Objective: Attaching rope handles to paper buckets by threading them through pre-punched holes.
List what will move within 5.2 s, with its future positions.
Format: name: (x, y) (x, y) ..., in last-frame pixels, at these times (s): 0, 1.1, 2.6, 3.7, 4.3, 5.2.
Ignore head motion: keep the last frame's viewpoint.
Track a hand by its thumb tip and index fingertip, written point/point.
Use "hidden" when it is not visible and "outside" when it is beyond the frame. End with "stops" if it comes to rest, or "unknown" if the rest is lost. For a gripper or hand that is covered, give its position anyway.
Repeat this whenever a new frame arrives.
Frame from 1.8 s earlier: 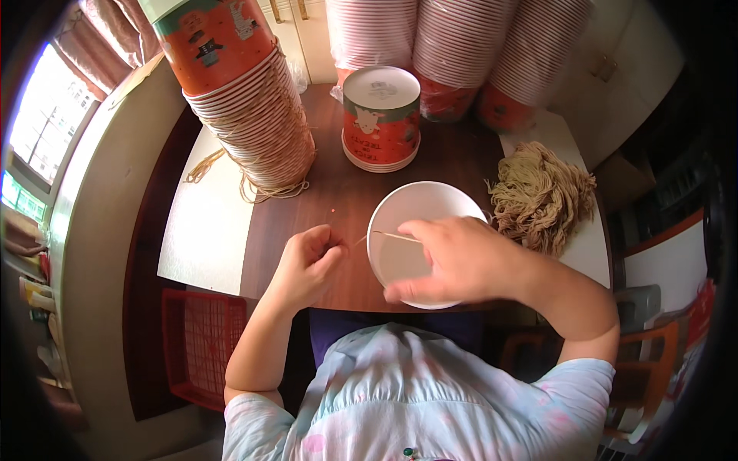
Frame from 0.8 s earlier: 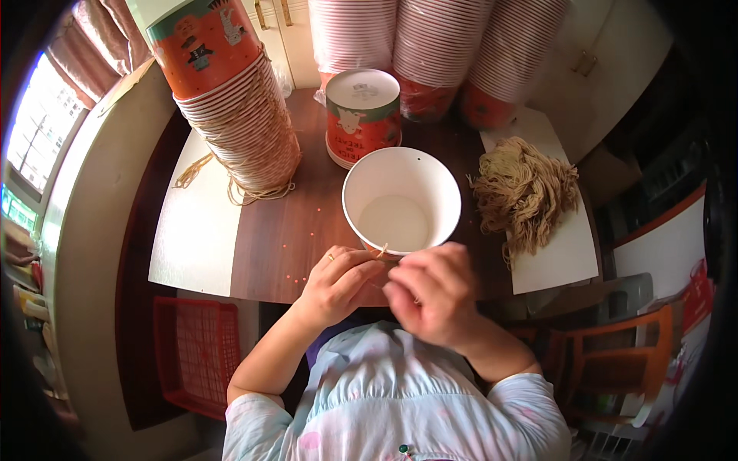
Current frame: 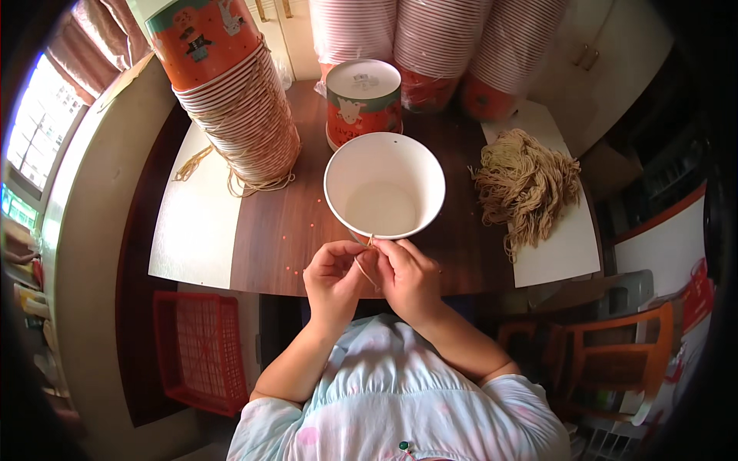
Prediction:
orange paper bucket: (384, 189) (335, 196) (331, 191) (346, 191) (385, 210) (385, 210)
piece of tan rope: (364, 258) (358, 273) (349, 266) (302, 251) (372, 244) (384, 213)
left hand: (363, 251)/(359, 247) (342, 268)/(346, 254) (338, 259)/(341, 249) (251, 263)/(254, 256) (365, 192)/(369, 186) (345, 204)/(344, 167)
right hand: (380, 256)/(377, 240) (364, 249)/(358, 249) (376, 242)/(368, 235) (376, 237)/(376, 236) (414, 170)/(398, 175) (370, 194)/(367, 197)

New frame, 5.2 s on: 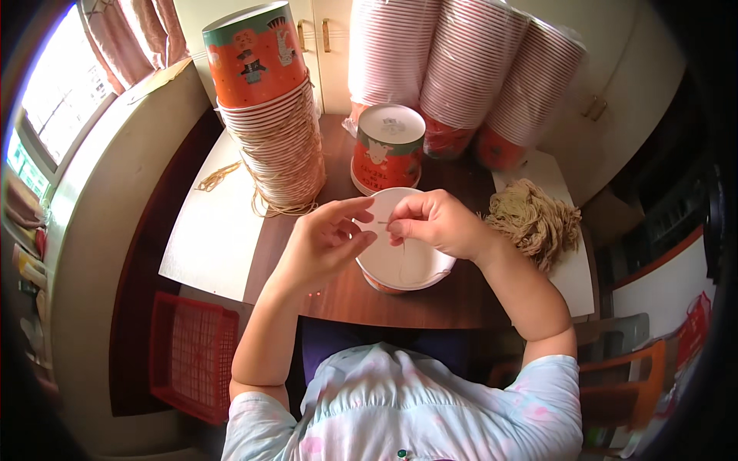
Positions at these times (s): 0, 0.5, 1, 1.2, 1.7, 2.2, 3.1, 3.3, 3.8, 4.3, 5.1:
orange paper bucket: (405, 244) (405, 244) (402, 243) (405, 250) (409, 256) (420, 229) (420, 236) (421, 236) (425, 231) (425, 237) (427, 239)
piece of tan rope: (402, 248) (407, 254) (417, 258) (418, 262) (437, 279) (458, 227) (402, 251) (394, 251) (456, 219) (458, 204) (407, 250)
left hand: (370, 236)/(372, 203) (374, 229)/(374, 227) (360, 207)/(359, 198) (357, 229)/(359, 209) (353, 217)/(364, 218) (367, 237)/(371, 237) (355, 261)/(358, 261) (344, 270)/(345, 272) (387, 251)/(396, 253) (395, 262)/(402, 261) (392, 260)/(397, 259)
right hand: (392, 230)/(389, 232) (383, 235)/(381, 235) (391, 214)/(388, 212) (382, 217)/(382, 218) (382, 224)/(383, 228) (381, 233)/(381, 234) (390, 261)/(384, 237) (395, 276)/(388, 237) (417, 278)/(413, 273) (408, 258)/(398, 255) (404, 272)/(408, 267)

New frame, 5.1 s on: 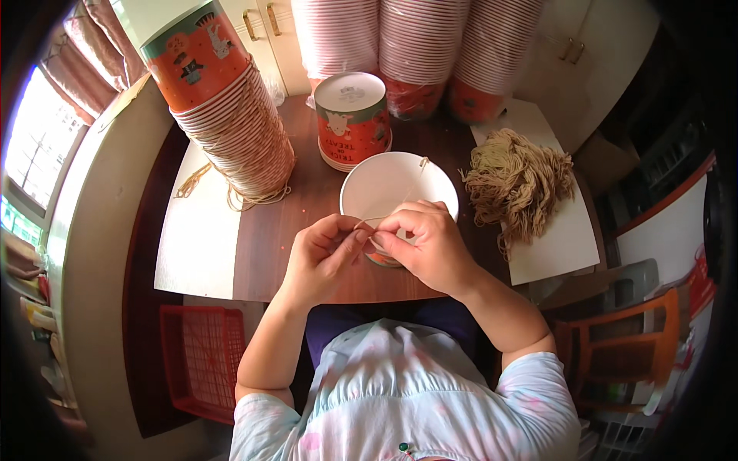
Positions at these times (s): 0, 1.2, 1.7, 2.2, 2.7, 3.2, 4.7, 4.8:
orange paper bucket: (398, 205) (334, 207) (331, 206) (331, 205) (326, 207) (327, 205) stops
piece of tan rope: (378, 220) (341, 219) (334, 212) (334, 212) (326, 216) (328, 214) (292, 226) (291, 230)
left hand: (363, 233)/(369, 231) (341, 266)/(338, 265) (341, 272)/(338, 262) (340, 273)/(339, 267) (327, 270)/(329, 265) (337, 269)/(334, 264) (274, 229)/(280, 236) (273, 231)/(280, 238)
right hand: (379, 243)/(382, 237) (357, 271)/(348, 264) (361, 258)/(351, 259) (361, 256)/(353, 257) (364, 249)/(356, 255) (358, 266)/(356, 255) (346, 256)/(349, 244) (345, 253)/(349, 235)

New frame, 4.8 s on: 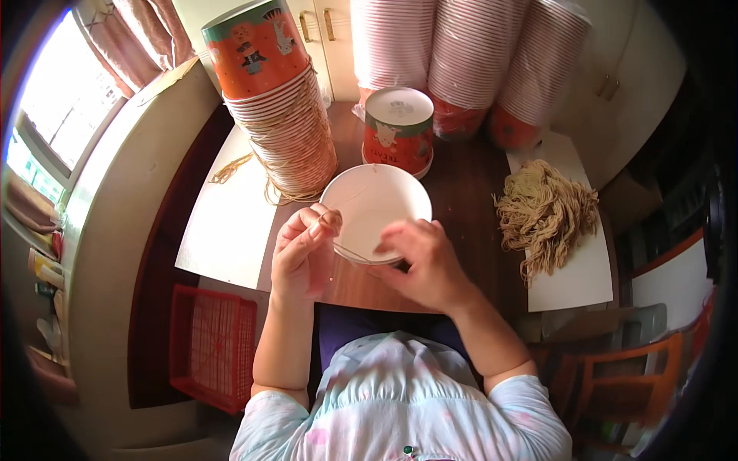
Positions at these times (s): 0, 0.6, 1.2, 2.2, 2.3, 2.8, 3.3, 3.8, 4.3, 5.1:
orange paper bucket: (375, 214) (274, 162) outside (252, 49) stops
orange paper bucket: (398, 130) (398, 130) (398, 130) (392, 137) (400, 140) (462, 64) (419, 204) (411, 229) (409, 235) (409, 235)
short stack of orange paper buckets: (421, 171) (421, 171) (421, 171) (379, 171) (385, 176) (405, 145) (412, 131) (416, 137) stops
piece of tan rope: (334, 230) (301, 210) (241, 88) hidden hidden hidden hidden hidden hidden hidden
piece of tan rope: hidden hidden hidden hidden hidden hidden hidden hidden (534, 157) (471, 168)
left hand: (317, 229)/(322, 237) (190, 245)/(192, 200) (211, 22)/(180, 7) (368, 169)/(377, 163) (371, 170)/(381, 166) (376, 166)/(384, 164) (371, 154)/(373, 160) (361, 203)/(363, 198) (351, 190)/(343, 181) (426, 214)/(432, 223)
right hand: (381, 260)/(387, 243) (348, 156)/(332, 121) (218, 8)/outside (407, 122)/(417, 111) (415, 124)/(426, 119) (507, 56)/(516, 58) (468, 217)/(453, 216) (508, 213)/(509, 210) (540, 151)/(540, 155) (501, 142)/(501, 147)

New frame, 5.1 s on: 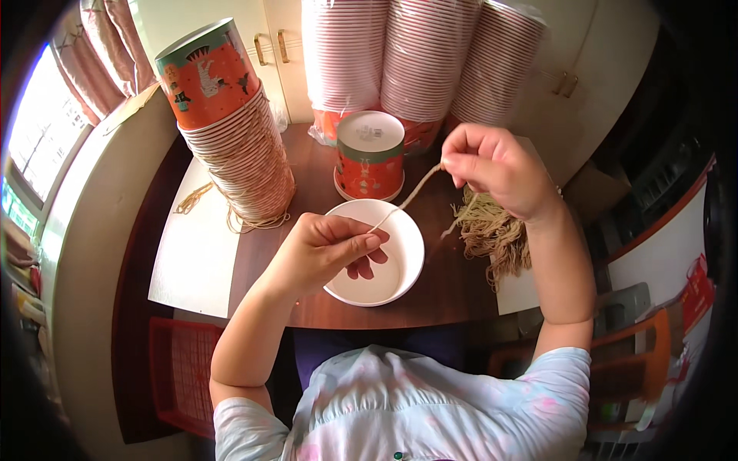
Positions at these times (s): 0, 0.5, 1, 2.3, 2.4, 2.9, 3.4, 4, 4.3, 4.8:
orange paper bucket: (371, 254) (371, 254) (371, 254) (385, 258) (387, 258) (383, 260) (368, 220) (370, 226) stops
piece of tan rope: (419, 187) (417, 275) (413, 268) (419, 229) (420, 229) (363, 272) (371, 268) (360, 265) (372, 303) (366, 304)
left hand: (377, 236)/(385, 243) (365, 238)/(363, 234) (312, 235)/(313, 212) (325, 248)/(335, 238) (326, 251)/(334, 244) (318, 263)/(319, 266) (331, 259)/(337, 261) (355, 282)/(358, 274) (353, 282)/(351, 273) (355, 278)/(348, 265)
right hand: (446, 159)/(447, 163) (369, 243)/(361, 214) (366, 226)/(368, 222) (343, 241)/(349, 246) (343, 242)/(347, 247) (393, 321)/(396, 277) (379, 280)/(387, 276) (358, 314)/(362, 302) (372, 260)/(363, 254) (381, 286)/(373, 267)

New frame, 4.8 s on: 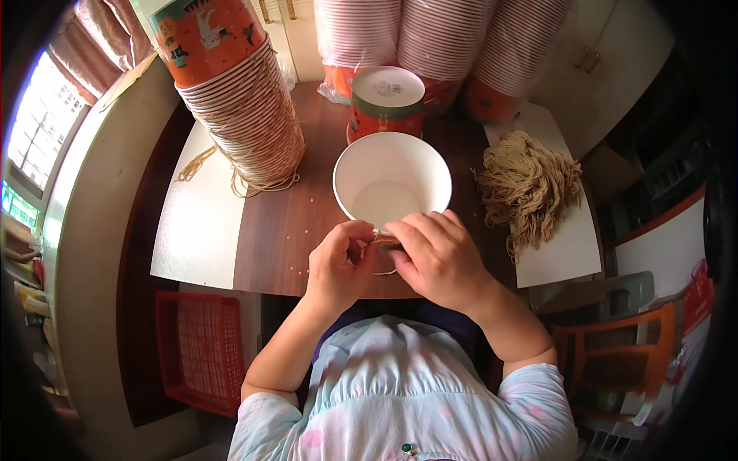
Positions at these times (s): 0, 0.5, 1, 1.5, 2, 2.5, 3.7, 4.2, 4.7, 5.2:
orange paper bucket: (392, 187) (392, 190) (370, 177) (365, 177) (365, 177) (364, 178) (356, 181) (353, 183) (349, 182) (358, 191)
piece of tan rope: (385, 272) (368, 256) (368, 262) (362, 235) (363, 235) (362, 234) (366, 266) (370, 251) (369, 261) (348, 237)
left hand: (373, 243)/(366, 228) (372, 248)/(363, 237) (356, 238)/(345, 227) (353, 247)/(352, 240) (356, 244)/(357, 236) (358, 249)/(357, 238) (357, 242)/(357, 239) (360, 259)/(368, 258) (362, 275)/(364, 284) (331, 236)/(334, 256)
right hand: (402, 252)/(395, 231) (391, 258)/(390, 247) (368, 241)/(359, 234) (373, 232)/(361, 229) (375, 233)/(365, 230) (372, 234)/(363, 232) (384, 228)/(372, 232) (391, 219)/(381, 225) (373, 239)/(373, 232) (388, 236)/(387, 232)

